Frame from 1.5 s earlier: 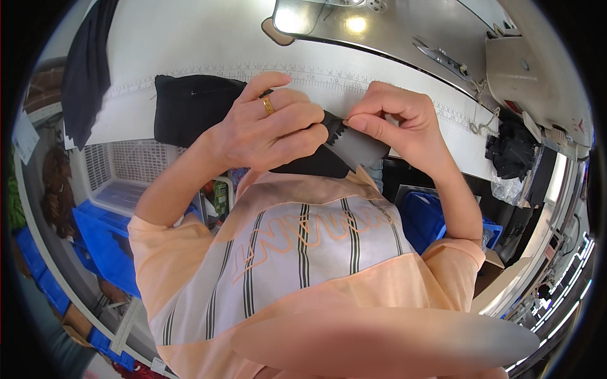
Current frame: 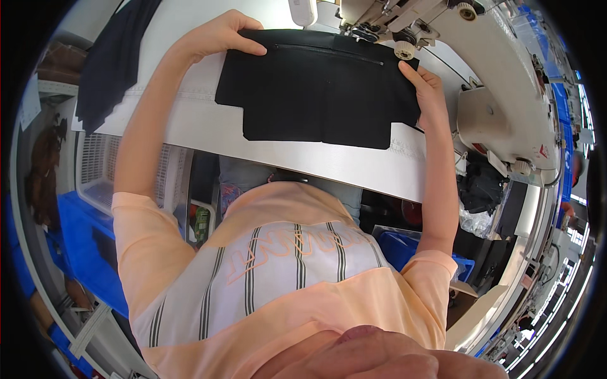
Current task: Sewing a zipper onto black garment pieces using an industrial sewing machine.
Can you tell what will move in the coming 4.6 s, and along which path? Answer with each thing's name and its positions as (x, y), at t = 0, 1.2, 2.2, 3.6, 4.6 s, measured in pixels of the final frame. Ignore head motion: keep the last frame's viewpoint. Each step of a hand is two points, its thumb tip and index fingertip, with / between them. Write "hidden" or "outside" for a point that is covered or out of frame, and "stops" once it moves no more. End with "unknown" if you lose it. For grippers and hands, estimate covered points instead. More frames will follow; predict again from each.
black panel with sewn-in zipper: (321, 90) (107, 236) hidden hidden hidden
black fabric panel with slot: hidden hidden (124, 56) (202, 57) (202, 57)
black rectangular lining piece: hidden hidden hidden (373, 107) (330, 132)
left hand: (260, 55)/(261, 49) (94, 255)/(93, 247) (123, 39)/(124, 42) (310, 116)/(347, 100) (275, 128)/(284, 121)
right hand: (403, 61)/(395, 69) (449, 111)/(447, 108) (370, 184)/(371, 171) (401, 158)/(403, 149) (372, 154)/(377, 150)

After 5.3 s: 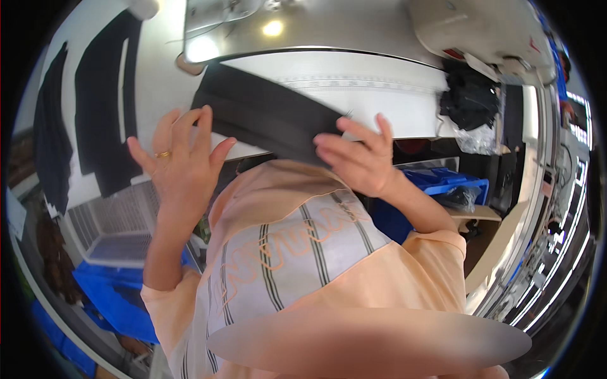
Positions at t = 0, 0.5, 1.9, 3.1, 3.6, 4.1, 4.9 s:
black rectangular lining piece: (270, 112) (253, 101) (253, 96) (272, 94) (287, 100) (281, 104) (282, 101)
black zipper: hidden hidden hidden (339, 155) (258, 93) (251, 98) (254, 94)
left hand: (225, 140)/(206, 115) (221, 79)/(227, 47) (224, 72)/(230, 45) (243, 69)/(248, 42) (244, 79)/(245, 55) (232, 76)/(246, 52) (236, 72)/(237, 55)
right hand: (329, 157)/(328, 151) (495, 121)/(494, 115) (484, 94)/(486, 88) (351, 133)/(337, 125) (281, 65)/(268, 56) (268, 69)/(261, 46) (273, 69)/(261, 48)

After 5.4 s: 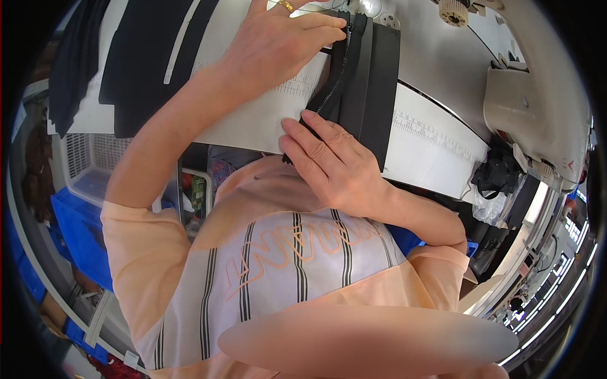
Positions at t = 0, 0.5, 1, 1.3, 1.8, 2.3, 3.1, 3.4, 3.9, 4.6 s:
black fabric panel with slot: (150, 49) (150, 49) (150, 49) (150, 49) (150, 49) (150, 49) (145, 28) (159, 46) (170, 43) (277, 95)
black rectangular lining piece: (368, 90) (371, 90) (365, 115) (363, 113) (362, 118) (361, 118) (363, 123) (365, 118) (367, 123) (401, 137)
black zipper: (334, 83) (341, 94) (339, 101) (340, 100) (340, 98) (341, 98) (345, 99) (349, 99) (354, 100) (393, 118)
left hand: (315, 50)/(331, 39) (323, 45)/(332, 33) (335, 89)/(335, 36) (330, 89)/(343, 35) (331, 86)/(341, 36) (326, 58)/(339, 23) outside (187, 106)/(185, 51) (153, 120)/(182, 84) (282, 173)/(297, 153)
right hand: (302, 162)/(294, 144) (329, 167)/(322, 153) (352, 84)/(363, 52) (351, 65)/(358, 35) (351, 82)/(362, 55) (352, 79)/(362, 53) (356, 81)/(368, 58) (360, 80)/(368, 55) (372, 82)/(377, 57) (410, 99)/(422, 82)

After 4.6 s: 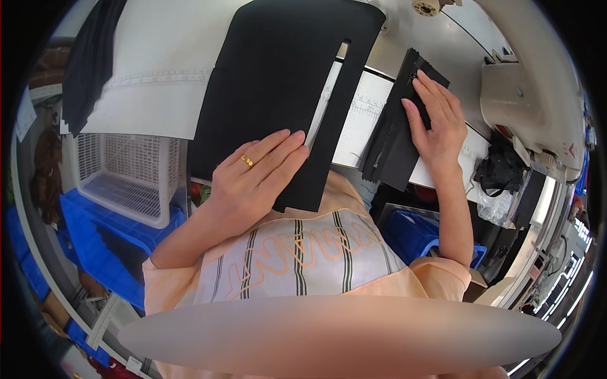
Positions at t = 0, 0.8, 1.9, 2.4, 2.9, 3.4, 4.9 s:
black fabric panel with slot: (280, 99) (283, 113) (278, 102) (284, 94) (286, 85) (284, 92) (280, 99)
black rectangular lining piece: (400, 137) (400, 139) hidden (401, 136) (401, 136) (368, 132) (366, 132)
black zipper: (392, 118) (392, 118) hidden (392, 117) (389, 114) (335, 99) (334, 99)
left hand: (285, 172)/(298, 152) (321, 4)/outside outside outside (287, 169)/(306, 131) (284, 182)/(302, 147) (277, 173)/(303, 155)

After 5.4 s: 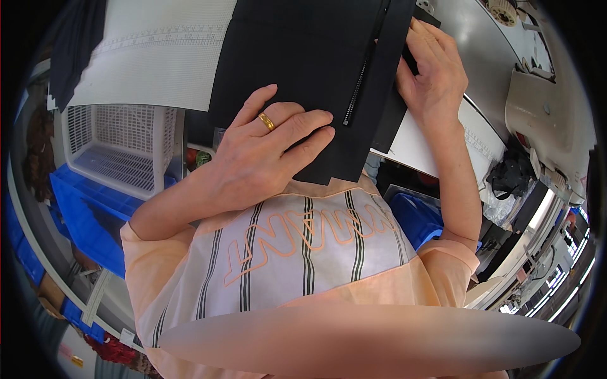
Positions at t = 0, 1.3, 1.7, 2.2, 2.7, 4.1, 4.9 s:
black fabric panel with slot: (303, 68) (306, 65) (318, 43) (314, 69) (313, 72) (313, 69) (315, 63)
left hand: (297, 154)/(322, 133) (295, 154)/(321, 133) (326, 132)/(347, 95) (365, 19)/(373, 3) (368, 18)/(378, 1) (363, 29)/(376, 2) (375, 25)/outside
right hand: (402, 52)/(395, 22) (393, 53)/(394, 29) (391, 57)/(396, 36) stops

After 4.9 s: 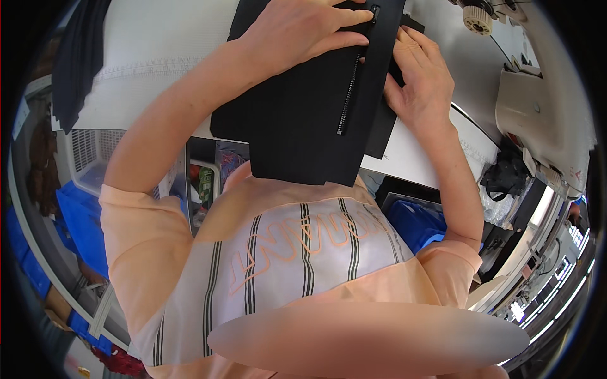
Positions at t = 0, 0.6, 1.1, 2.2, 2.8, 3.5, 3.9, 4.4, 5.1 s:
black fabric panel with slot: (303, 85) (305, 80) (305, 78) (308, 70) (310, 74) (308, 74) (310, 69) (313, 70) (313, 74)
black rectangular lining piece: (382, 121) (382, 123) (380, 124) (396, 83) (395, 85) (395, 85) (397, 82) (396, 90) (395, 95)
black zipper: (354, 81) (354, 80) (353, 80) (358, 66) stops
left hand: (359, 42)/(365, 15) (359, 42)/(366, 15) (351, 40)/(364, 14) (361, 32)/(364, 4) (360, 31)/(366, 5) (360, 30)/(367, 3) (361, 33)/(367, 3) (364, 38)/(369, 3) (349, 50)/(364, 19)
right hand: (380, 65)/(383, 40) (381, 70)/(383, 40) (381, 71)/(381, 34) (565, 170)/(578, 166) (583, 196)/(580, 185) (582, 192)/(579, 182) (585, 192)/(584, 172) (384, 14)/outside (384, 33)/(383, 10)

